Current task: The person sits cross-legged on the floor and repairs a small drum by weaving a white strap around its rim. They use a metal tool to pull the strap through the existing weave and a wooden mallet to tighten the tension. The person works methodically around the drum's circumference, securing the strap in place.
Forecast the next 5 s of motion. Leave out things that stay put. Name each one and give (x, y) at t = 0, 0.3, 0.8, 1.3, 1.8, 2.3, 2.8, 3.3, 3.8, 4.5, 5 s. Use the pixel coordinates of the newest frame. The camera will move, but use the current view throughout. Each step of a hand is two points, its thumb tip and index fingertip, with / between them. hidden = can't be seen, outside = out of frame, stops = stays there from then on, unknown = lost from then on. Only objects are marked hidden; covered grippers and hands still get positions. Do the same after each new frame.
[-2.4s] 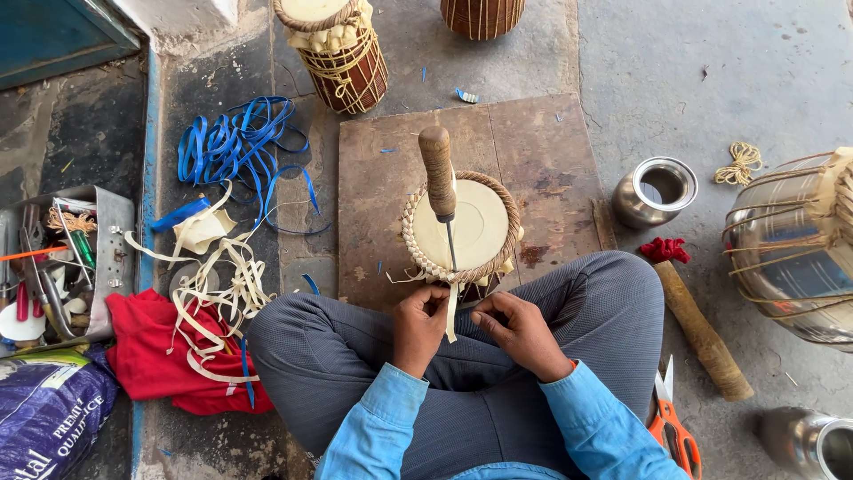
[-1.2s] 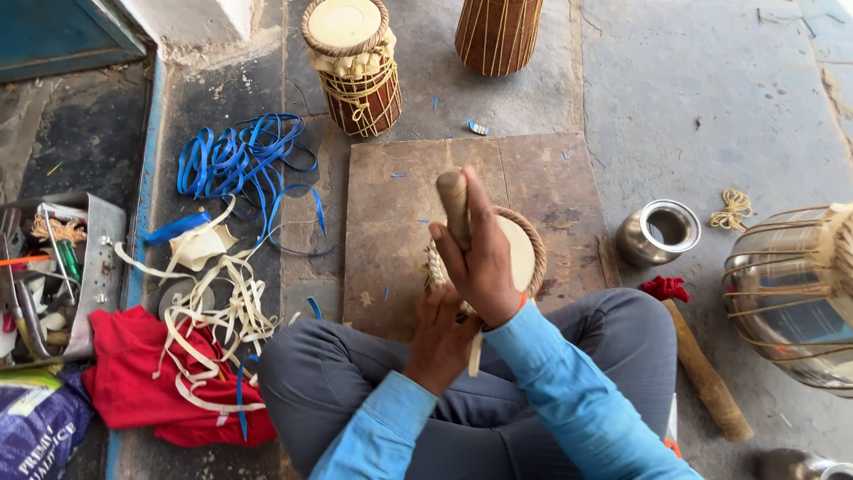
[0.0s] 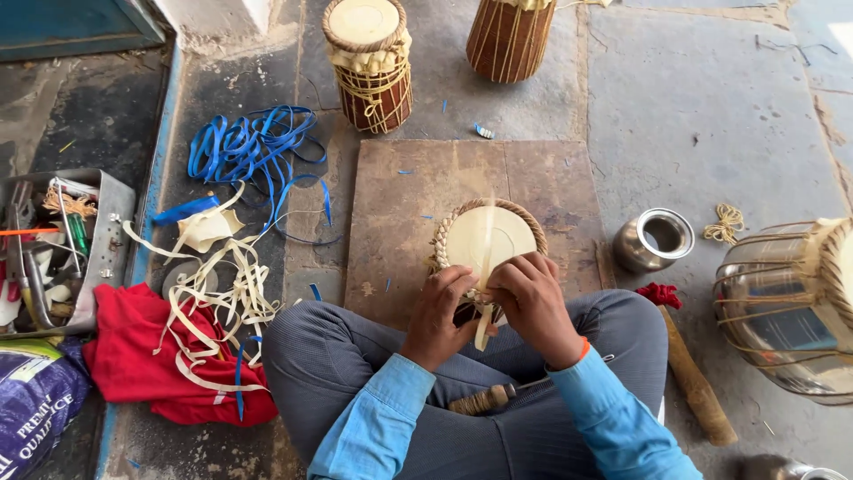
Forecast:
small drum with braided rim: (489, 249) (486, 248) (485, 246) (486, 251) (488, 241) (494, 253) (499, 264) (489, 245) stops
metal awl with wooden handle: (504, 395) (504, 395) (504, 395) (504, 395) (504, 395) (504, 395) (619, 293) (614, 239) (563, 190) (678, 380) (699, 429)
white lacing strap: (484, 287) (484, 265) (482, 249) (519, 284) (497, 302) (488, 256) (523, 223) (525, 225) (530, 228) (521, 228) (525, 232)
left hand: (494, 322)/(476, 275) (482, 306)/(480, 278) (484, 310)/(479, 283) (482, 306)/(476, 291) (485, 306)/(475, 294) (494, 291)/(474, 266) (506, 265)/(497, 254) (502, 246)/(496, 238) stops
right hand: (490, 288)/(495, 282) (504, 282)/(510, 269) (535, 257)/(526, 264) (493, 269)/(498, 270) (490, 280)/(490, 276) (529, 347)/(521, 345) (590, 328)/(598, 276) (687, 211)/(646, 211) (602, 192)/(593, 169) (702, 390)/(677, 368) (768, 459)/(717, 422)

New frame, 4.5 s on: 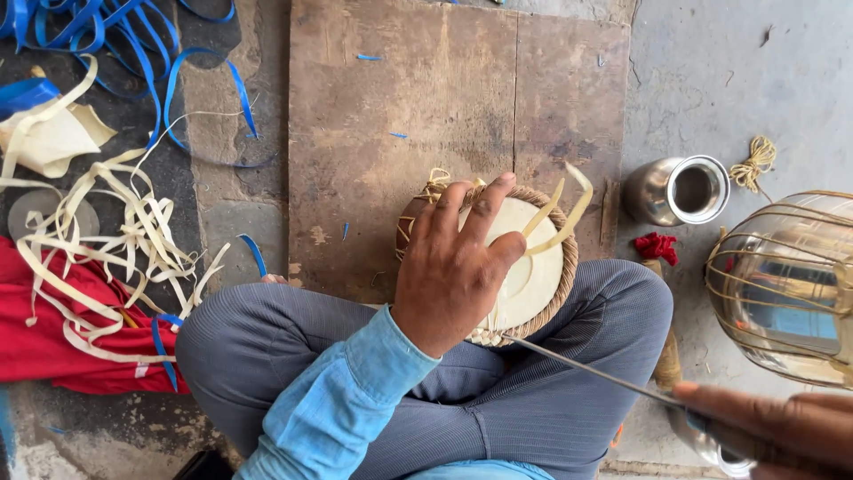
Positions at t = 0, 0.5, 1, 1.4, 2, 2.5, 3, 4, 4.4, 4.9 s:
small drum with braided rim: (496, 264) (504, 267) (505, 270) (504, 269) (535, 381) (535, 381) (535, 381) (511, 326) (504, 316) (516, 309)
metal awl with wooden handle: (680, 405) (674, 429) (578, 429) (533, 436) outside outside outside (526, 456) (522, 449) (537, 445)
white lacing strap: (553, 233) (558, 245) (549, 236) (516, 206) (525, 417) (575, 449) (523, 394) (479, 290) (478, 291) (505, 286)
left hand: (511, 249)/(504, 246) (519, 249)/(512, 247) (510, 242)/(507, 234) (516, 240)/(499, 227) (547, 430)/(559, 428) outside (552, 462)/(535, 463) (460, 330)/(447, 337) (468, 330)/(454, 338) (501, 352)/(492, 346)
right hand: (707, 428)/(682, 389) (737, 479)/(697, 432) (598, 469)/(594, 425) (560, 470)/(526, 417) outside/(530, 463) (617, 472)/(596, 462) (556, 464)/(557, 451) (496, 446)/(490, 394) (493, 445)/(487, 392) (534, 453)/(526, 410)

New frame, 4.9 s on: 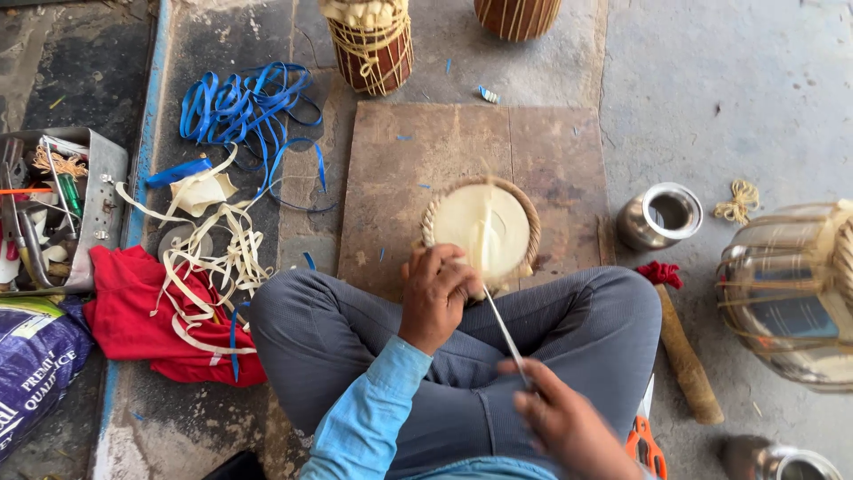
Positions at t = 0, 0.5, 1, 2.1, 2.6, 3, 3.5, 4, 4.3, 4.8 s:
small drum with braided rim: (480, 233) (469, 233) (473, 233) (474, 233) (482, 238) (484, 242) (490, 256) (487, 261) (487, 263) (469, 245)
metal awl with wooden handle: (528, 381) (449, 379) (442, 343) (492, 363) (482, 370) stops
white lacing strap: (481, 240) (467, 241) (469, 258) (468, 267) (482, 294) (476, 292) (493, 358) (495, 277) (499, 288) (498, 335)
left hand: (482, 283)/(475, 279) (455, 283)/(452, 268) (456, 284)/(451, 272) (466, 386)/(479, 370) (491, 226)/(473, 219) (508, 207)/(502, 194) (515, 224)/(510, 209) (514, 229)/(508, 215) (512, 229)/(509, 215) (493, 209)/(486, 194)
right hand: (532, 404)/(524, 370) (467, 380)/(455, 371) (476, 299)/(485, 291) (535, 334)/(529, 339) (493, 289)/(481, 310) (478, 300)/(482, 322) (540, 345)/(536, 342) (496, 309)/(486, 343) (501, 317)/(495, 355) (501, 363)/(495, 345)

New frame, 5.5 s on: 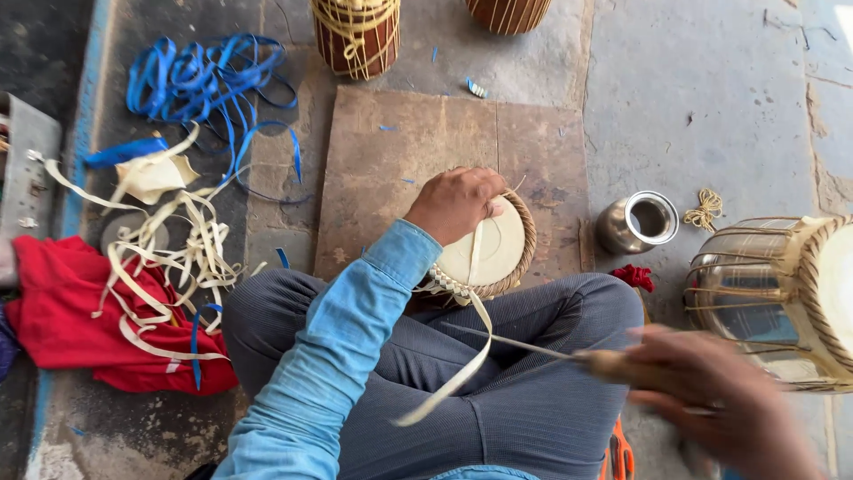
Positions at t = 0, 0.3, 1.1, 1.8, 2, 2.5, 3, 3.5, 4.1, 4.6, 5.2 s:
metal awl with wooden handle: (586, 360) (709, 296) (552, 274) (603, 368) (605, 404) (571, 427) (618, 386) (562, 446) (523, 401) (514, 399) (514, 399)
white lacing strap: (485, 340) (485, 340) (485, 340) (485, 340) (485, 340) (485, 340) (485, 340) (485, 340) (485, 340) (491, 326) (493, 301)
left hand: (502, 212)/(498, 192) (503, 211)/(499, 190) (505, 207)/(501, 190) (503, 201)/(498, 184) (501, 200)/(503, 194) (496, 202)/(501, 195) (493, 199)/(499, 190) (490, 196)/(494, 187) (495, 198)/(493, 184) (526, 283)/(519, 283) (511, 322)/(497, 322)
right hand: (639, 392)/(635, 341) (773, 301)/(754, 262) (716, 291)/(661, 254) (696, 356)/(685, 338) (653, 360)/(655, 344) (605, 384)/(610, 354) (645, 437)/(627, 391) (582, 477)/(581, 442) (549, 421)/(521, 397) (561, 356)/(531, 353) (512, 344)/(506, 338)

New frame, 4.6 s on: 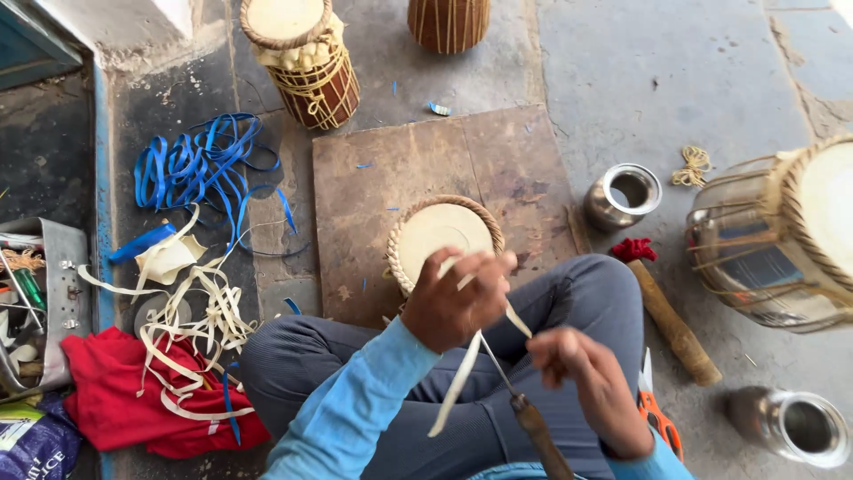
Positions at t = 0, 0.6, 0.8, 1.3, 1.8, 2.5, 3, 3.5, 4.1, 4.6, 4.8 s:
small drum with braided rim: (445, 248) (445, 248) (445, 248) (442, 251) (440, 247) (433, 250) (435, 249) (427, 252) (455, 262) stops
metal awl with wooden handle: (518, 400) (518, 400) (518, 400) (503, 394) (500, 393) (437, 397) (444, 367) stops
white lacing strap: (480, 333) (473, 309) (465, 343) (466, 341) (474, 341) (440, 343) (450, 335) (448, 324) (446, 342) stops
left hand: (498, 287)/(490, 288) (489, 327)/(479, 329) (441, 281)/(427, 291) (437, 274)/(423, 285) (456, 288)/(446, 290) (427, 291)/(423, 284) (428, 295)/(425, 291) (395, 241)/(386, 239) (472, 219)/(447, 215) (472, 220)/(450, 211) (468, 211)/(447, 206)
right hand: (557, 349)/(531, 352) (501, 347)/(497, 342) (505, 363)/(505, 349) (496, 391)/(478, 388) (502, 387)/(477, 387) (452, 389)/(431, 374) (465, 317)/(459, 332) (491, 330)/(487, 308) (472, 320)/(457, 332) (485, 339)/(472, 364) (486, 336)/(473, 359)

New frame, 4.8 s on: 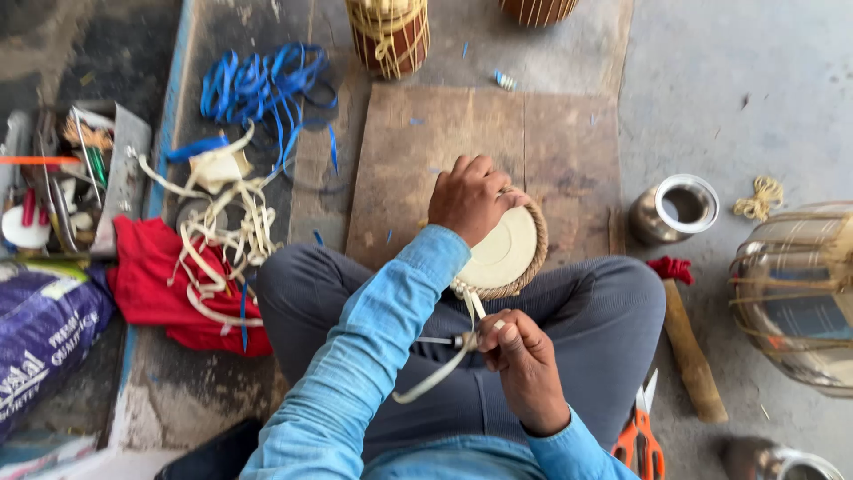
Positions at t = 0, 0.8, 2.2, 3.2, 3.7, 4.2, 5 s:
small drum with braided rim: (493, 245) (479, 213) (477, 213) (475, 186) (467, 216) (472, 217) (470, 210)
metal awl with wooden handle: (461, 341) (461, 341) (461, 341) (536, 217) (569, 238) (542, 281) (541, 274)
white lacing strap: (475, 320) (468, 298) (488, 272) (451, 127) (466, 128) (467, 120) (465, 113)
left hand: (519, 196)/(498, 187) (455, 225)/(457, 157) (489, 269)/(476, 260) (489, 164)/(473, 170) (490, 181)/(486, 168) (498, 200)/(482, 170) (504, 210)/(479, 172)
right hand: (510, 322)/(491, 342) (494, 288)/(473, 299) (614, 277)/(595, 299) (528, 232)/(525, 222) (568, 267)/(574, 243) (552, 321)/(561, 283) (555, 316)/(568, 271)

